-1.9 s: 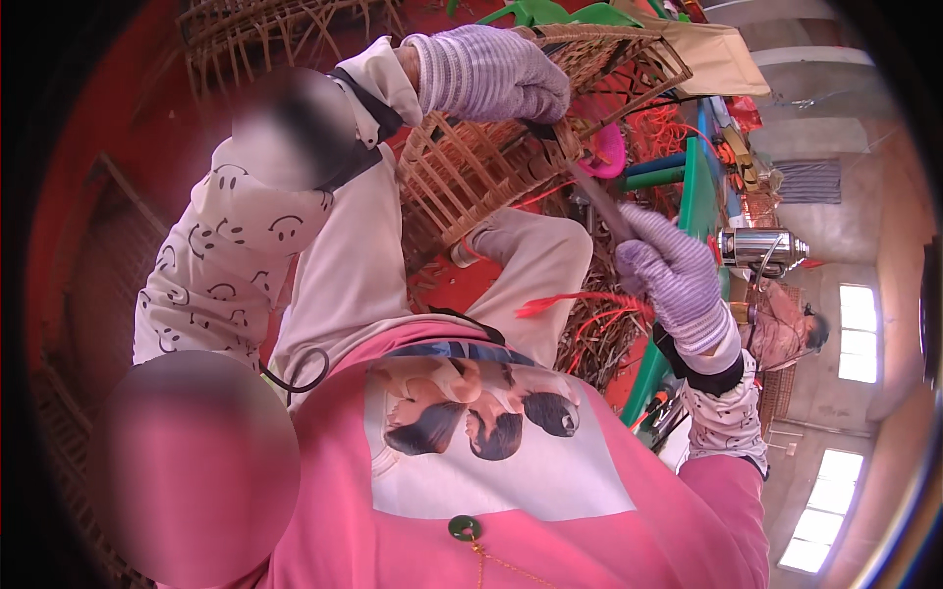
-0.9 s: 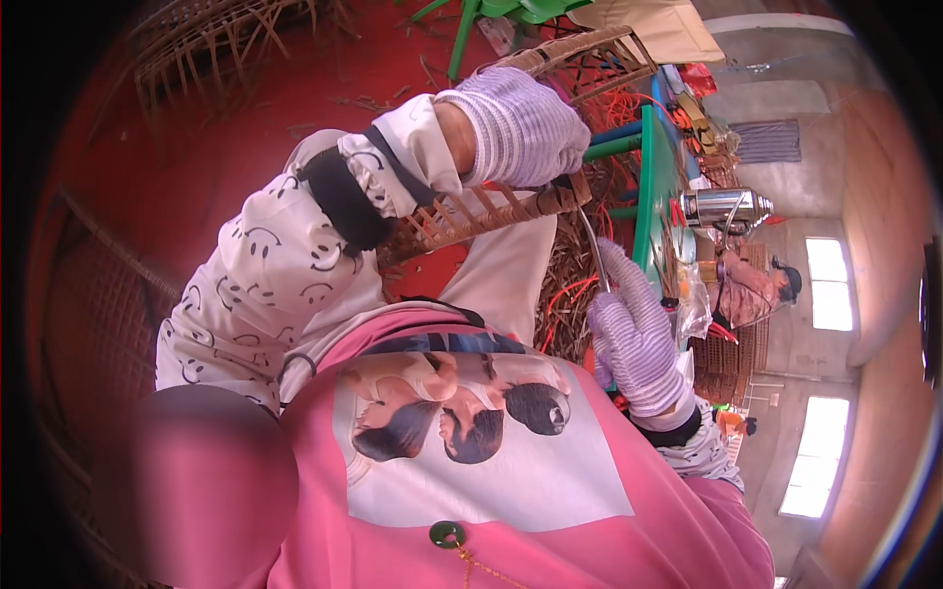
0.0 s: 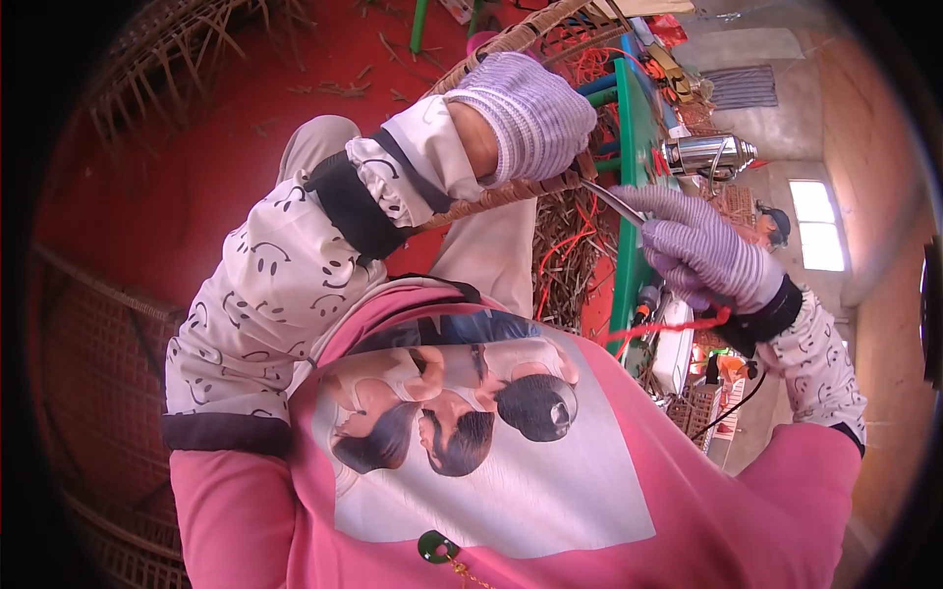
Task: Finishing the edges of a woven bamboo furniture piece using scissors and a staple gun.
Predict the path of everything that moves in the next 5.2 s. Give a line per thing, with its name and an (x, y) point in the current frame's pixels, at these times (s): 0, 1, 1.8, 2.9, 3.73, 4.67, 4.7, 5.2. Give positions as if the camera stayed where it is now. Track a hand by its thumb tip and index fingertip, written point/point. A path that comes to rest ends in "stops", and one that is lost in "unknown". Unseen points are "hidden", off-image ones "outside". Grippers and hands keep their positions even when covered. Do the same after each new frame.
woven bamboo furniture piece: (508, 184) (481, 94) (473, 89) (455, 85) (535, 102) (550, 14) stops
metal scissors: (622, 208) (604, 195) (579, 168) (587, 154) (668, 345) hidden hidden hidden
left hand: (565, 136)/(557, 134) (546, 205)/(534, 179) (524, 187)/(511, 172) (533, 170)/(528, 164) (496, 174)/(486, 163) (616, 83)/(611, 89) (617, 83)/(612, 89) (623, 84)/(620, 88)
right hand: (649, 232)/(620, 205) (636, 218)/(594, 181) (538, 189)/(530, 168) (552, 178)/(539, 162) (646, 354)/(659, 351) (640, 87)/(630, 69) (641, 87)/(631, 70) (633, 102)/(639, 77)

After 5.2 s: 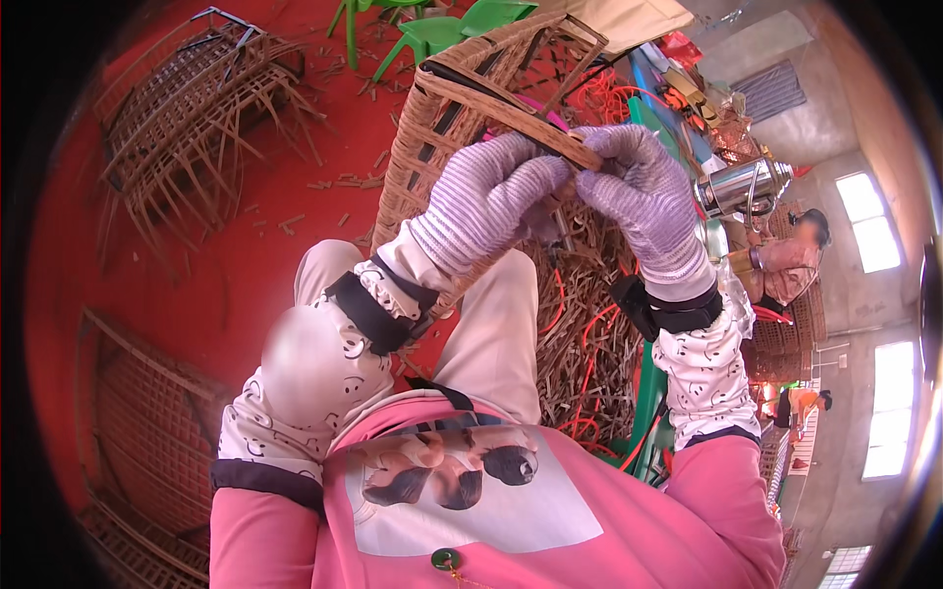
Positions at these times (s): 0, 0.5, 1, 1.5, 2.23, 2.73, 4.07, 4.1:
woven bamboo furniture piece: (464, 110) (454, 127) (448, 137) (442, 143) (454, 180) (460, 200) (424, 228) (424, 227)
left hand: (559, 164)/(569, 165) (561, 195)/(551, 175) (564, 224)/(552, 202) (558, 223)/(543, 198) (557, 289)/(569, 260) (570, 285)/(558, 224) (561, 279)/(543, 231) (563, 280)/(546, 231)
right hand: (583, 180)/(585, 145) (581, 185)/(591, 150) (583, 197)/(590, 163) (579, 202)/(587, 169) (577, 234)/(571, 203) (567, 236)/(557, 193) (550, 266)/(557, 292) (550, 266)/(557, 290)

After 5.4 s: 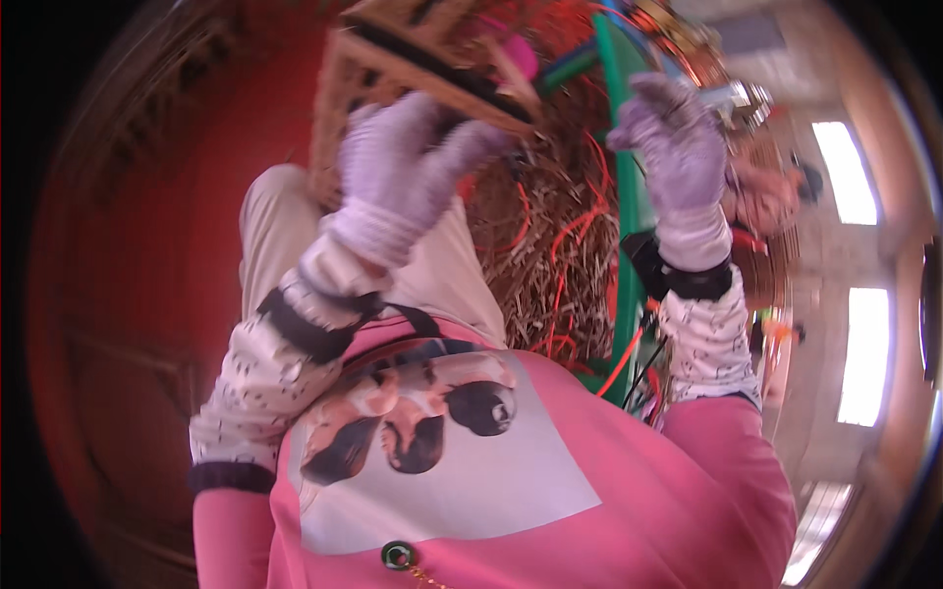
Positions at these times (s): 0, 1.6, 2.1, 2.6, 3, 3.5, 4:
woven bamboo furniture piece: (405, 66) (538, 41) (537, 33) (537, 37) (539, 38) (543, 37) (509, 26)
gray pneumatic staple gun: hidden (731, 241) (579, 273) (596, 252) (596, 255) (601, 255) (666, 250)
left hand: (504, 129)/(488, 107) (587, 129)/(593, 122) (594, 91)/(590, 82) (588, 91)/(585, 85) (595, 95)/(593, 91) (608, 96)/(591, 94) (560, 81)/(559, 77)
right hand: (635, 113)/(642, 91) (713, 262)/(717, 253) (621, 314)/(665, 244) (639, 297)/(688, 225) (642, 299)/(690, 226) (642, 308)/(687, 231) (673, 277)/(693, 251)

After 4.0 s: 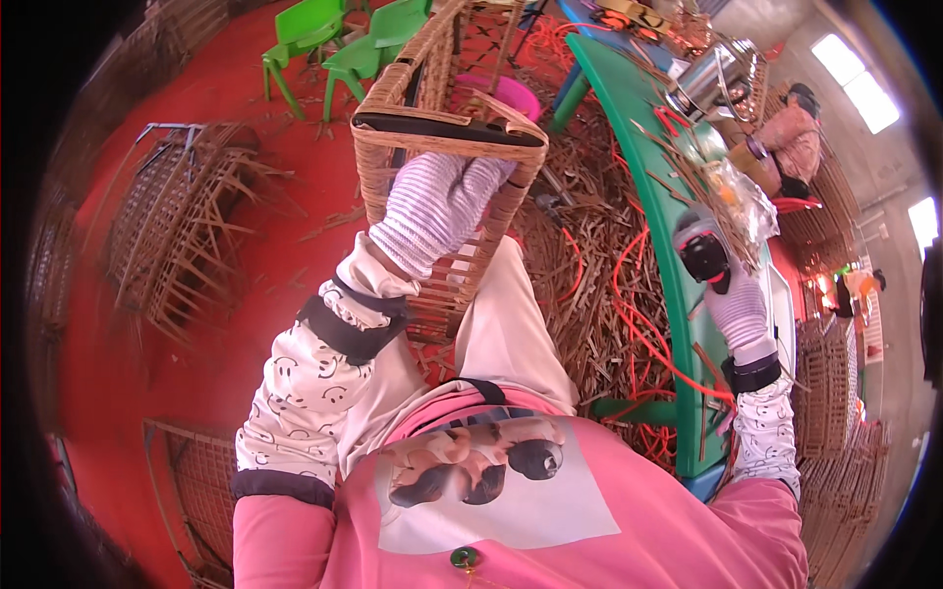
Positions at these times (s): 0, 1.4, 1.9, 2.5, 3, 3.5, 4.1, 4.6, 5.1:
woven bamboo furniture piece: (435, 130) (405, 105) (447, 116) (487, 98) (474, 92) (483, 102) (396, 171) (338, 238) (337, 250)
gray pneumatic staple gun: (704, 253) (697, 253) (704, 252) (660, 283) (582, 287) (593, 286) (706, 256) hidden hidden
left hand: (497, 159)/(501, 151) (365, 50)/(381, 54) (469, 57)/(475, 69) (544, 112)/(542, 103) (548, 107)/(546, 106) (555, 124)/(552, 123) (363, 248)/(370, 240) (334, 341)/(330, 325) (342, 359)/(336, 348)
right hand: (708, 285)/(721, 250) (700, 277)/(721, 259) (708, 277)/(724, 254) (677, 323)/(674, 275) (613, 320)/(635, 242) (632, 319)/(657, 242) (714, 282)/(724, 259) (523, 277)/(518, 237) (432, 320)/(392, 290)

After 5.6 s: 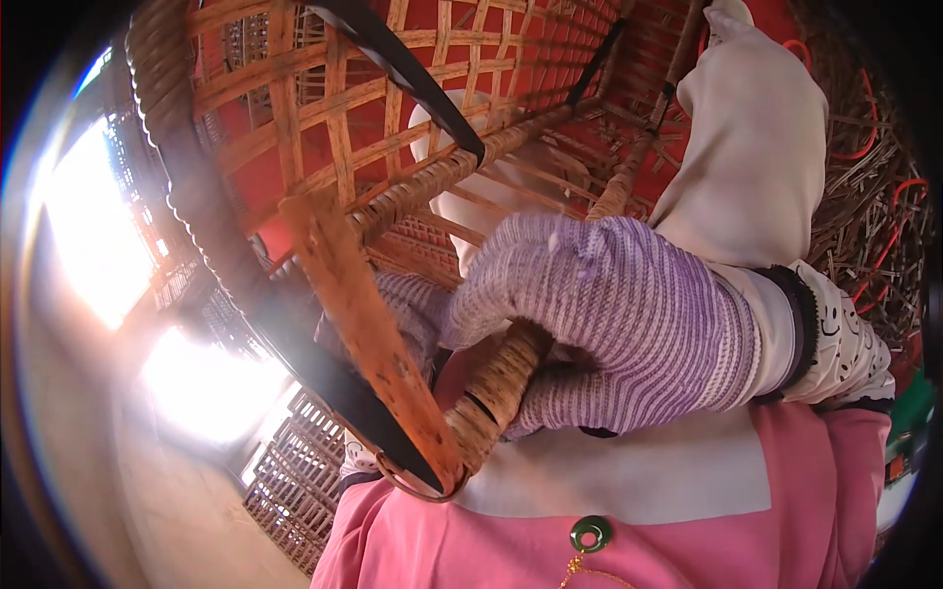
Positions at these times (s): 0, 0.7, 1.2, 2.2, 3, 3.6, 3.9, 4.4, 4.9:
woven bamboo furniture piece: (405, 147) (380, 163) hidden hidden (200, 214) (243, 344) (258, 308) (260, 318) (257, 320)
left hand: (423, 386)/(429, 320) (369, 401)/(375, 306) unknown
right hand: (491, 416)/(455, 377) (468, 415)/(426, 355) unknown

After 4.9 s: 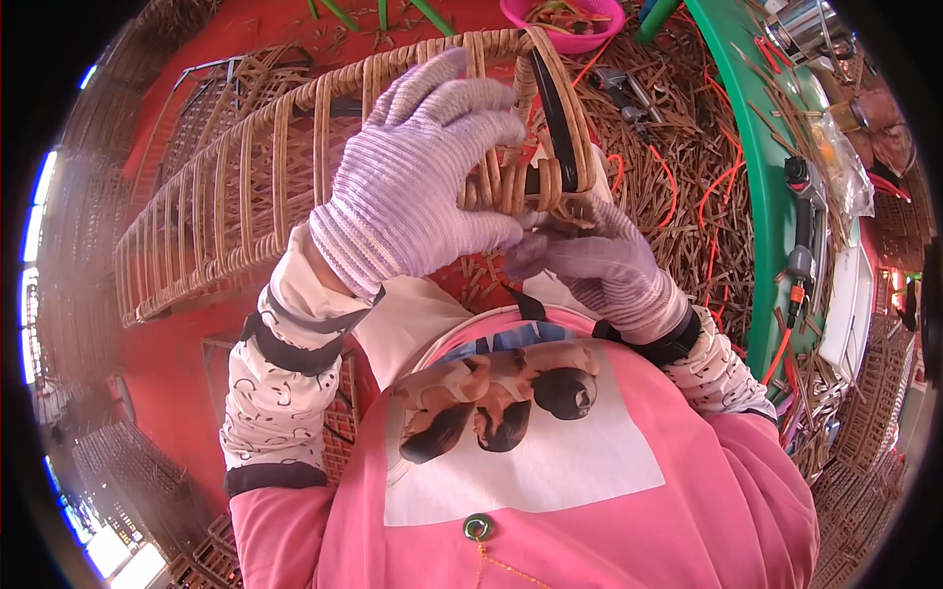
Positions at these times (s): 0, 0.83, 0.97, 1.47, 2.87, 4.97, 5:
left hand: (485, 209)/(511, 130) (463, 200)/(499, 143) (466, 203)/(492, 153) (474, 221)/(514, 156) (486, 200)/(531, 115) (536, 235)/(560, 184) (545, 240)/(572, 193)
right hand: (560, 245)/(521, 211) (579, 284)/(565, 287) (578, 275)/(556, 277) (542, 224)/(505, 222) (562, 265)/(520, 254) (601, 289)/(587, 254) (606, 289)/(593, 254)

